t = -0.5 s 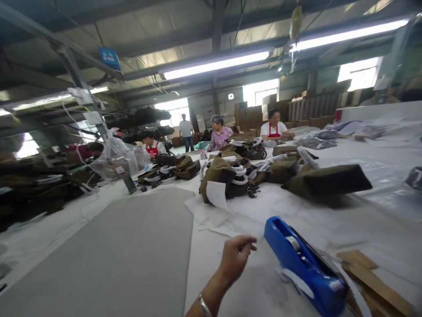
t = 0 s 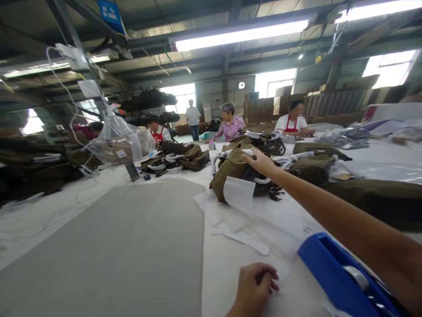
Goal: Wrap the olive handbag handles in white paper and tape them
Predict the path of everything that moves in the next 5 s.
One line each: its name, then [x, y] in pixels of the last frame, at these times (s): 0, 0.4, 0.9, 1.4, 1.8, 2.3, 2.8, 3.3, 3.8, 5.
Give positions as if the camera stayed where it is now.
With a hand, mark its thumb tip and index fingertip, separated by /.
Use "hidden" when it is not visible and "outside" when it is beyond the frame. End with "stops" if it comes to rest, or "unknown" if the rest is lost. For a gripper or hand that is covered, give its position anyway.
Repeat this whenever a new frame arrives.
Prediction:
olive handbag with white-wrapped handles: [233, 173] [232, 186] [231, 206] [266, 303] [259, 315] [277, 193] [343, 175] [338, 177] stops
olive handbag with white-wrapped handles: hidden hidden [247, 153] [247, 153] [247, 153] [247, 153] [247, 153] [247, 153] [243, 141] hidden
left hand: [273, 278]/[279, 275] [276, 272]/[277, 268] [198, 228]/[205, 214] outside/[173, 266] outside/[222, 280] unknown

